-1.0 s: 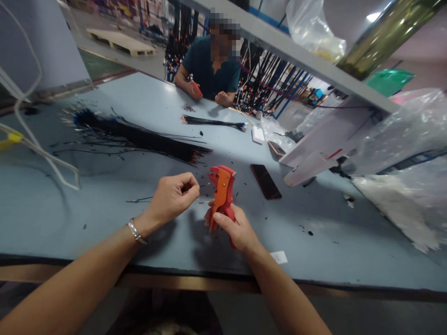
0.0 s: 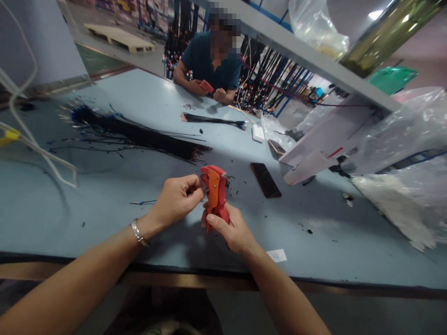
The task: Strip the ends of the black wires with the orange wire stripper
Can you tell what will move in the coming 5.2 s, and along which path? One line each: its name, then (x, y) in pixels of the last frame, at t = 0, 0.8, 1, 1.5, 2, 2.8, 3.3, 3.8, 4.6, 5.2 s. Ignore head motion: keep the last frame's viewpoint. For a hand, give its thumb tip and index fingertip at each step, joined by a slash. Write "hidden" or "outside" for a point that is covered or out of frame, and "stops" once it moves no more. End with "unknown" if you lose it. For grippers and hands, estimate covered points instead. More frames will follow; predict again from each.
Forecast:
orange wire stripper: (216, 195) (212, 194) (211, 193) (212, 193) (218, 196) (217, 194) (214, 194) (214, 191) (224, 190) (245, 186)
single black wire: (172, 195) (173, 196) (173, 195) (173, 196) (175, 195) (174, 198) (174, 198) (173, 197) (168, 191) (165, 188)
left hand: (202, 189)/(199, 199) (205, 190)/(200, 198) (204, 189)/(202, 196) (203, 190)/(202, 195) (204, 189)/(202, 195) (204, 193)/(202, 200) (203, 192)/(201, 199) (204, 190)/(201, 197) (199, 182)/(198, 189) (194, 195)/(192, 198)
right hand: (206, 215)/(205, 211) (201, 210)/(206, 215) (201, 208)/(207, 217) (200, 206)/(211, 217) (209, 206)/(209, 215) (207, 208)/(205, 215) (204, 205)/(209, 215) (206, 206)/(209, 211) (213, 200)/(215, 205) (242, 197)/(234, 196)

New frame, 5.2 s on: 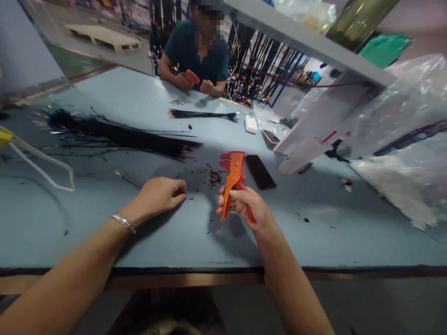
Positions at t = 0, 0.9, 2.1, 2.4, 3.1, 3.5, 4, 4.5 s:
orange wire stripper: (234, 181) (217, 196) (230, 189) (202, 213) (211, 192) (209, 193) (206, 202) (202, 211)
single black wire: (153, 190) (126, 184) (124, 184) (125, 185) (128, 183) stops
left hand: (184, 194)/(182, 197) (161, 165)/(164, 166) (163, 167)/(163, 166) (162, 167)/(162, 166) (164, 167)/(165, 167) stops
right hand: (230, 193)/(223, 192) (219, 205)/(217, 211) (230, 201)/(229, 203) (206, 228)/(207, 231) (212, 202)/(214, 205) (211, 203)/(215, 207) (208, 217)/(215, 220) (205, 225)/(217, 231)

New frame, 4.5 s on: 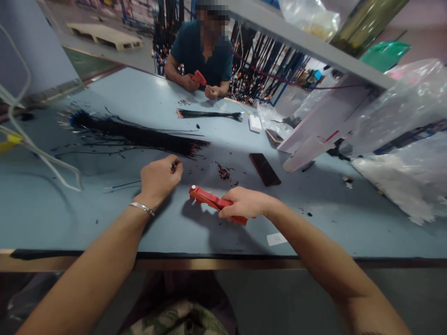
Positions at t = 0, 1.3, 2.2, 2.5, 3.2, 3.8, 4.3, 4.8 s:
orange wire stripper: (215, 203) (229, 179) (231, 177) (229, 178) (228, 179) (219, 190) (224, 186) (223, 188)
single black wire: (147, 180) (167, 182) (181, 184) (180, 187) (180, 186) (169, 180) (169, 175) (179, 178)
left hand: (179, 165)/(179, 165) (195, 175)/(197, 178) (207, 182)/(206, 184) (204, 184)/(206, 184) (202, 181)/(203, 184) (191, 168)/(192, 170) (188, 164)/(187, 169) (198, 172)/(196, 176)
right hand: (218, 216)/(229, 221) (227, 199)/(217, 182) (226, 195)/(218, 180) (225, 198)/(216, 183) (225, 197)/(217, 183) (219, 208)/(209, 198) (227, 204)/(211, 193) (224, 209)/(209, 197)

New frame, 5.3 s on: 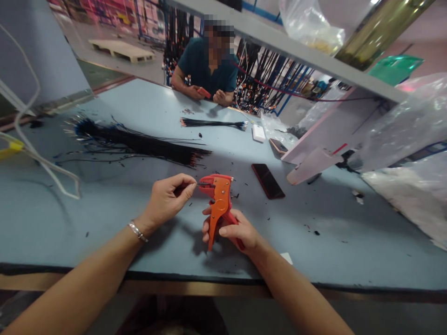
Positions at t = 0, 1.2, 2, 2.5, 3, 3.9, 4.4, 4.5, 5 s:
right hand: (219, 235)/(205, 215) (220, 232)/(208, 218) (217, 228)/(213, 226) (216, 228)/(213, 228) (213, 227)/(214, 232) (209, 226)/(211, 233) (207, 224)/(209, 237) (207, 223)/(211, 235) (213, 217)/(214, 225)

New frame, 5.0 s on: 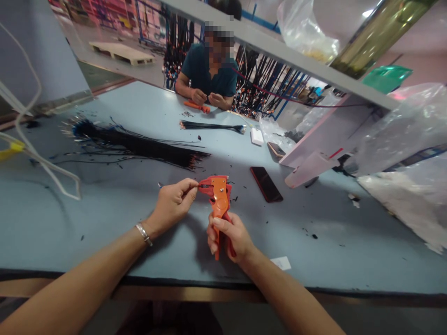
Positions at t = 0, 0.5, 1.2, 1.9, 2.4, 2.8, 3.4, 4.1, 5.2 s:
orange wire stripper: (221, 207) (232, 198) (222, 202) (216, 204) (215, 204) (213, 204) (213, 203) (242, 195) (210, 220)
single black wire: (180, 194) (173, 194) (177, 201) (181, 204) (181, 206) (183, 206) (183, 204) (168, 185) (163, 187)
left hand: (197, 189)/(199, 191) (196, 188)/(195, 193) (195, 194)/(194, 199) (200, 200)/(198, 207) (203, 202)/(201, 208) (202, 202)/(201, 209) (202, 200)/(201, 207) (186, 181)/(191, 179) (183, 179)/(187, 177)
right hand: (212, 220)/(213, 228) (224, 213)/(221, 206) (213, 219)/(210, 210) (207, 222)/(208, 219) (206, 220)/(208, 222) (204, 214)/(208, 223) (204, 211)/(210, 222) (242, 200)/(234, 199) (212, 223)/(200, 229)

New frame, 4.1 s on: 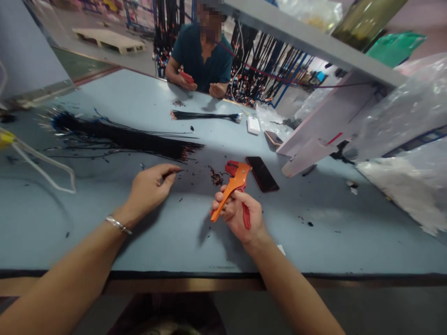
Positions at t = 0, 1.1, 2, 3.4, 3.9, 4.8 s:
orange wire stripper: (234, 186) (201, 212) (214, 197) (210, 201) stops
single black wire: (156, 179) (151, 181) (163, 185) stops
left hand: (175, 174)/(181, 172) (173, 172)/(177, 170) (186, 179)/(188, 182) (186, 181)/(189, 183) stops
right hand: (234, 192)/(225, 190) (204, 216)/(191, 222) (215, 214)/(202, 206) (209, 227)/(197, 214) (209, 227)/(199, 215) (207, 230)/(199, 220)

